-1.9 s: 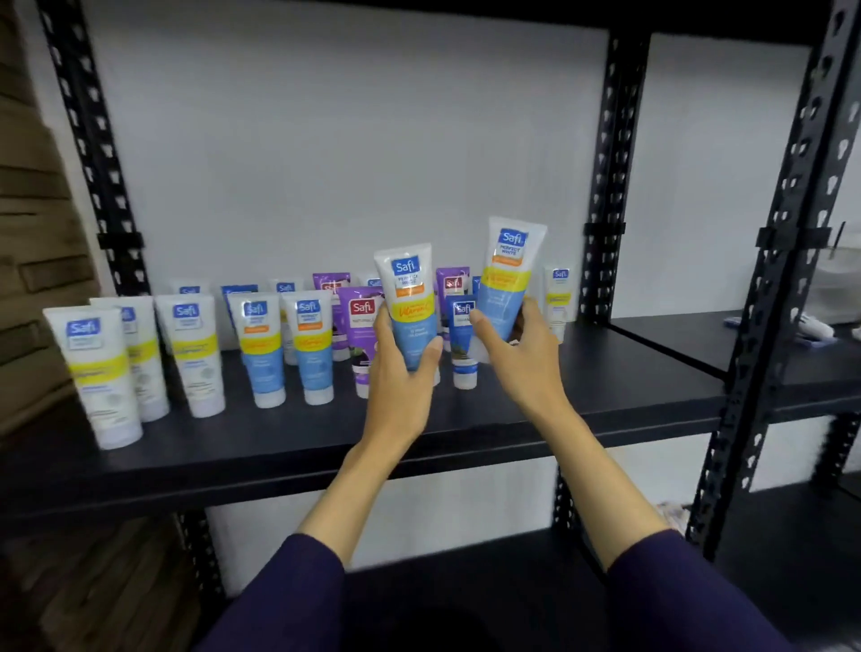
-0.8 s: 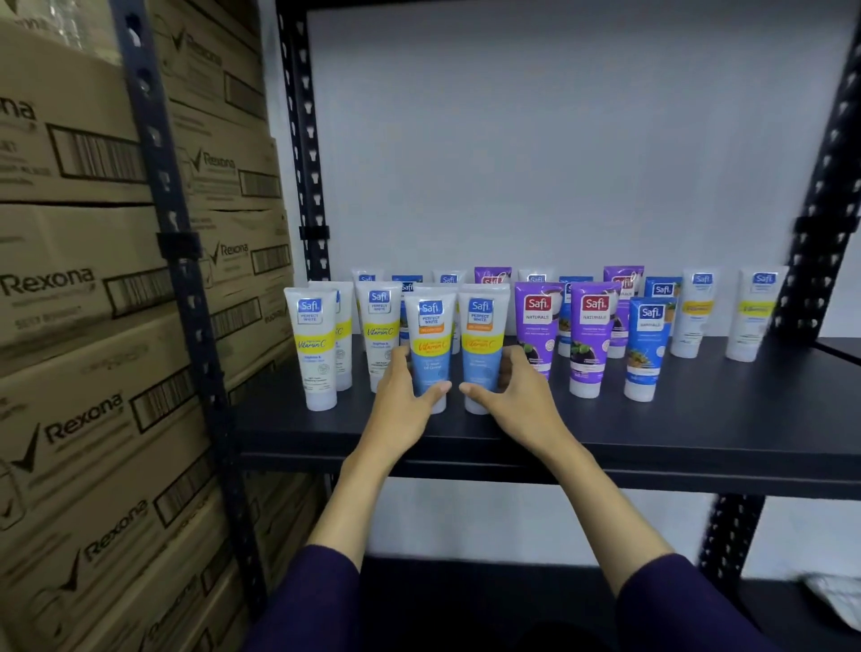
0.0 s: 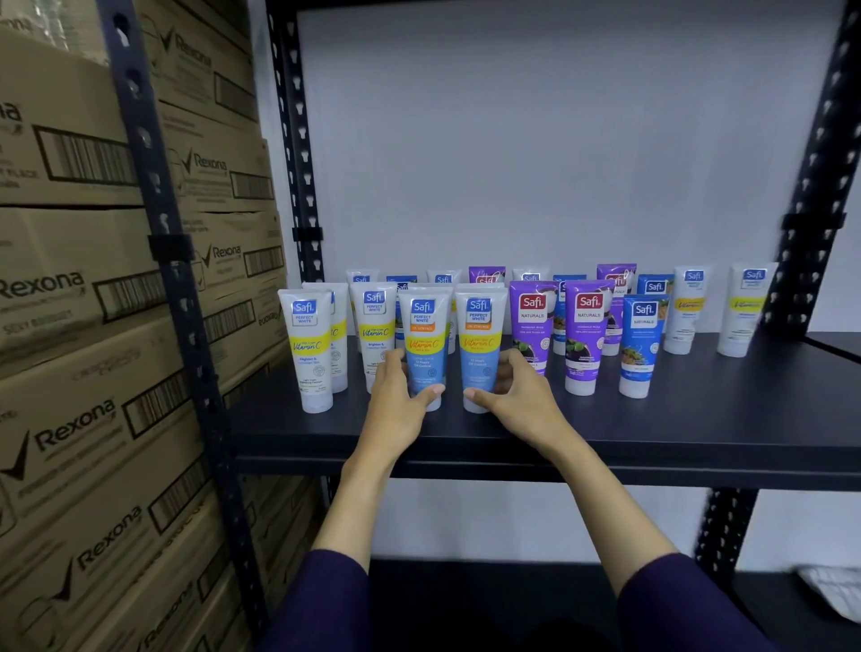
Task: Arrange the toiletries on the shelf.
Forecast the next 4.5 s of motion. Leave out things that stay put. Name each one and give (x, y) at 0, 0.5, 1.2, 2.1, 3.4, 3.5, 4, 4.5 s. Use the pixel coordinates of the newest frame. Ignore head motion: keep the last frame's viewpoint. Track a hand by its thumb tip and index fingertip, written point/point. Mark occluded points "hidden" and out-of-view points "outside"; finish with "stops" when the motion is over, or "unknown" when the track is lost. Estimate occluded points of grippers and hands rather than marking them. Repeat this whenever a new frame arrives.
white Safi tube with orange band: (686, 309) (686, 309) (686, 309) (686, 309) (746, 293) (769, 293) (585, 326) (506, 351)
white Safi tube with yellow band: (745, 309) (745, 309) (745, 309) (745, 309) (809, 301) (822, 304) (689, 290) (555, 348)
left hand: (442, 383)/(418, 348) (445, 384)/(417, 347) (428, 355)/(408, 331) (772, 350)/(756, 323) (763, 321)/(723, 281) (785, 328)/(742, 282) (606, 368)/(566, 312) (524, 387)/(484, 335)
right hand: (466, 386)/(482, 355) (467, 385)/(484, 353) (510, 362)/(514, 353) (811, 348)/(806, 332) (782, 315)/(803, 293) (789, 319)/(810, 299) (654, 311)/(679, 282) (534, 367)/(558, 330)

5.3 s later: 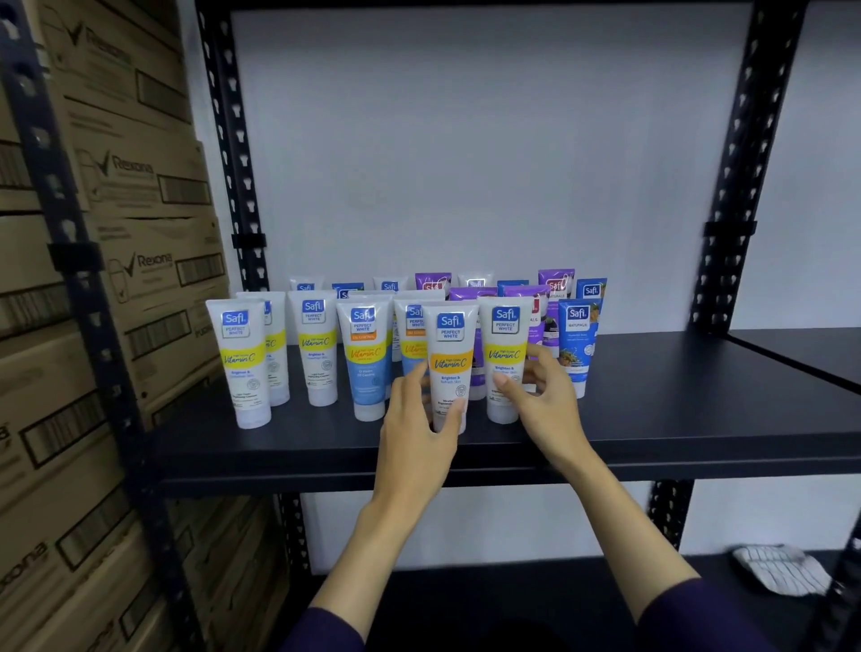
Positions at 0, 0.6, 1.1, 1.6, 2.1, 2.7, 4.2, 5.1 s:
white Safi tube with orange band: (451, 366) (502, 402) (488, 357) (489, 354) (488, 354) (592, 330) (623, 339) (639, 336)
white Safi tube with yellow band: (504, 358) (477, 341) (299, 352) (310, 361) (303, 359) stops
left hand: (462, 402)/(433, 358) (466, 333)/(467, 317) (292, 328)/(290, 316) (337, 396)/(294, 366) (321, 399)/(278, 366) (529, 386)/(531, 374) (570, 403)/(554, 389) (569, 405)/(552, 388)
right hand: (495, 372)/(509, 344) (480, 374)/(495, 339) (473, 372)/(508, 351) (466, 384)/(502, 346) (470, 389)/(497, 356) (569, 361)/(601, 340) (613, 385)/(638, 367) (630, 382)/(655, 369)

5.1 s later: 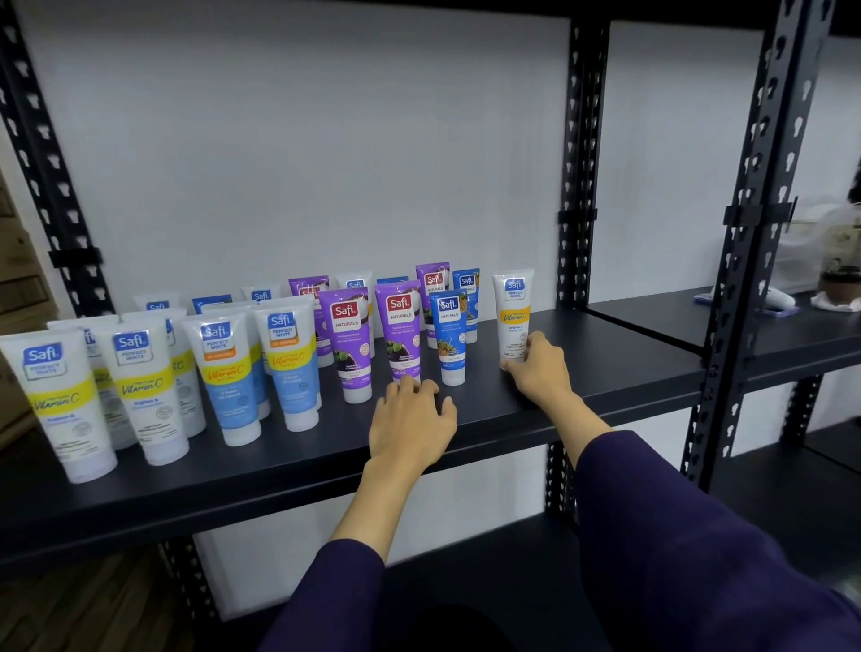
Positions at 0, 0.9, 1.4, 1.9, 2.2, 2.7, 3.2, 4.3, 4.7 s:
purple Safi Naturals tube: (432, 293) (432, 293) (432, 293) (432, 293) (434, 291) (434, 190) (406, 280) (396, 354) (397, 353)
blue Safi Naturals tube: (467, 302) (467, 302) (467, 302) (467, 302) (468, 299) (468, 206) (448, 292) (479, 336) (484, 339)
left hand: (447, 393)/(433, 379) (447, 392)/(433, 380) (456, 292)/(457, 290) (441, 249)/(439, 234) (440, 278)/(435, 263) (426, 152)/(431, 146) (400, 217)/(411, 195) (419, 367)/(391, 339) (423, 377)/(395, 346)
right hand: (503, 362)/(523, 347) (519, 362)/(535, 344) (489, 294)/(487, 282) (463, 260)/(458, 239) (466, 278)/(464, 270) (478, 175)/(464, 167) (449, 239)/(434, 228) (464, 357)/(486, 332) (471, 365)/(499, 346)

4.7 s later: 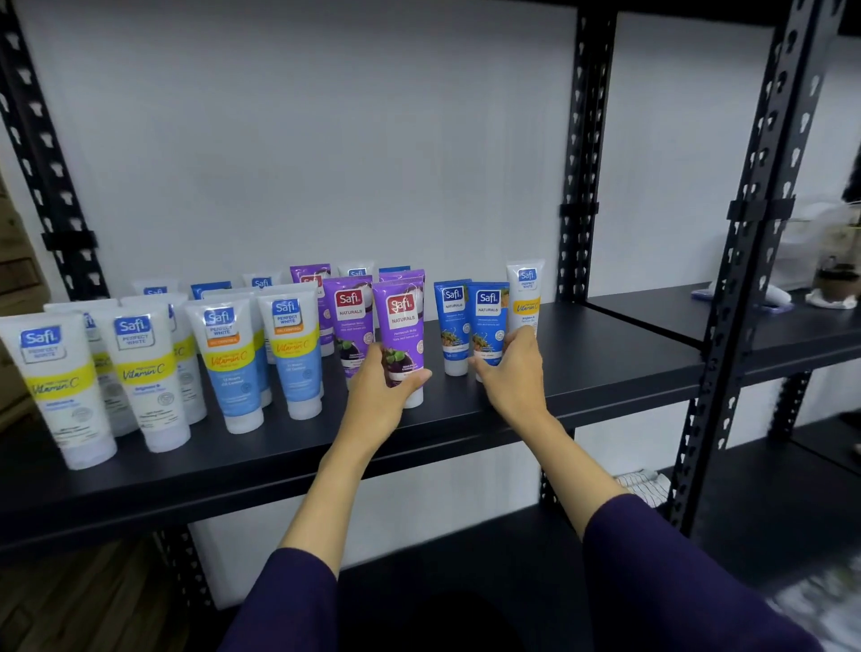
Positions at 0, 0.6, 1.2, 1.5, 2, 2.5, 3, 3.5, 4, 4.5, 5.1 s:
purple Safi Naturals tube: (402, 341) (402, 342) (402, 341) (403, 340) (402, 339) (401, 341) (367, 345) (352, 341) stops
left hand: (428, 366)/(399, 335) (426, 367)/(400, 337) (426, 365)/(400, 336) (426, 366)/(399, 335) (425, 366)/(399, 336) (425, 367)/(396, 335) (389, 375)/(344, 337) (377, 377)/(331, 346) (380, 382)/(326, 345) (360, 357)/(335, 332) (339, 225)/(335, 217)
right hand: (475, 355)/(503, 336) (481, 343)/(498, 330) (507, 344)/(539, 323) (514, 346)/(538, 331) (474, 346)/(497, 327) (482, 348)/(502, 330) (409, 380)/(422, 378) (412, 385)/(418, 385) (413, 385)/(419, 386) (406, 376)/(413, 365) (379, 235)/(380, 226)

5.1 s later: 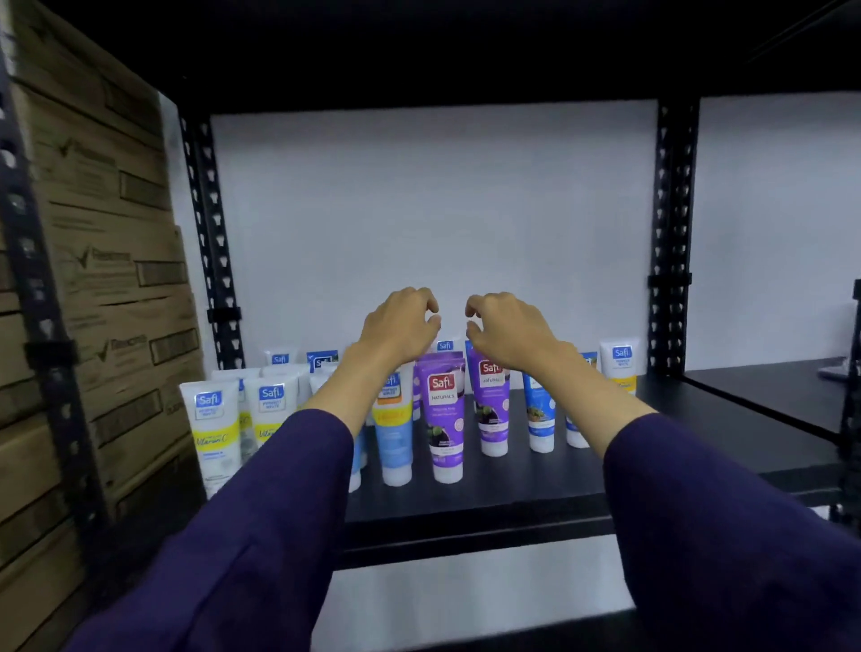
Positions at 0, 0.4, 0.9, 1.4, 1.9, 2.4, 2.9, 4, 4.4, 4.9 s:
white Safi tube with orange band: (445, 348) (445, 348) (446, 349) (461, 252) (532, 377) (541, 424) (531, 419) (524, 424) (627, 406) (700, 405)
blue Safi Naturals tube: (471, 363) (471, 363) (478, 346) (499, 255) (570, 368) (575, 427) (578, 421) (561, 411) stops
left hand: (437, 311)/(433, 302) (454, 323)/(451, 305) (450, 345)/(452, 336) (434, 214)/(453, 212) (525, 314)/(537, 306) (533, 378)/(538, 348) (546, 439)/(514, 402) (514, 469)/(505, 466) (580, 469)/(577, 459) (643, 452)/(640, 451)
right hand: (472, 319)/(472, 309) (470, 336)/(466, 316) (484, 356)/(489, 346) (510, 235)/(504, 221) (563, 322)/(566, 305) (570, 389)/(578, 367) (555, 444)/(582, 414) (503, 424)/(528, 398) (595, 401)/(617, 382) (667, 421)/(700, 393)

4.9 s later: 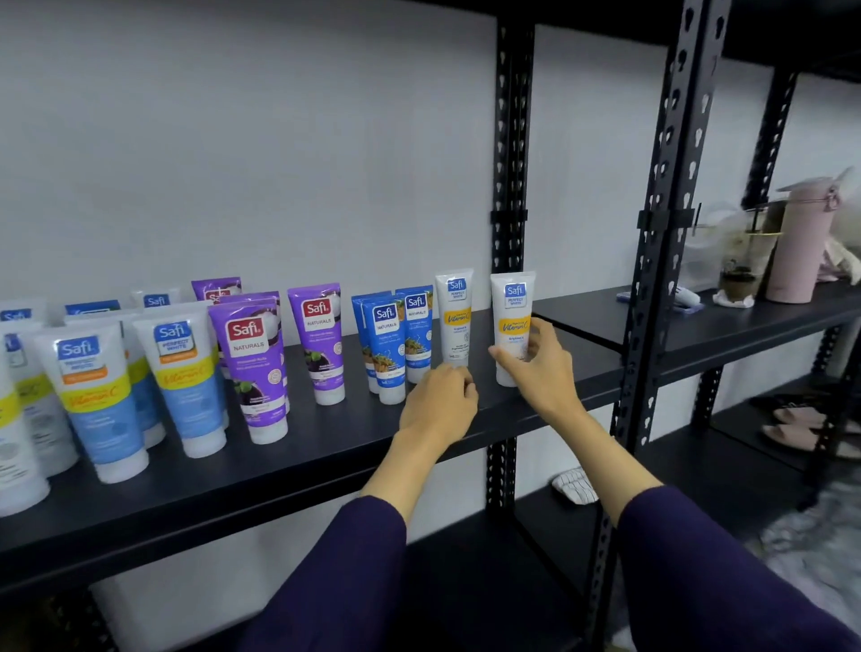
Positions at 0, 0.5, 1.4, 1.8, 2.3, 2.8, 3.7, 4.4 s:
white Safi tube with orange band: (511, 328) (504, 320) (497, 313) (497, 312) (497, 308) (497, 308) hidden hidden
white Safi Vitamin C tube: (156, 298) (156, 298) (156, 298) (156, 298) (156, 298) (156, 298) (158, 307) (150, 196)
purple Safi Naturals tube: (218, 290) (218, 290) (218, 290) (218, 290) (218, 290) (218, 290) (212, 300) (218, 206)
left hand: (472, 379)/(472, 379) (472, 378)/(464, 371) (473, 378)/(465, 371) (473, 378)/(465, 371) (463, 374)/(457, 374) (284, 228)/(287, 231) (161, 294)/(180, 279) (111, 130)/(124, 135)
right hand: (493, 347)/(521, 318) (488, 356)/(510, 336) (487, 358)/(505, 335) (488, 357)/(505, 335) (501, 354)/(507, 343) (343, 239)/(346, 226) (213, 293)/(206, 283) (219, 157)/(212, 148)

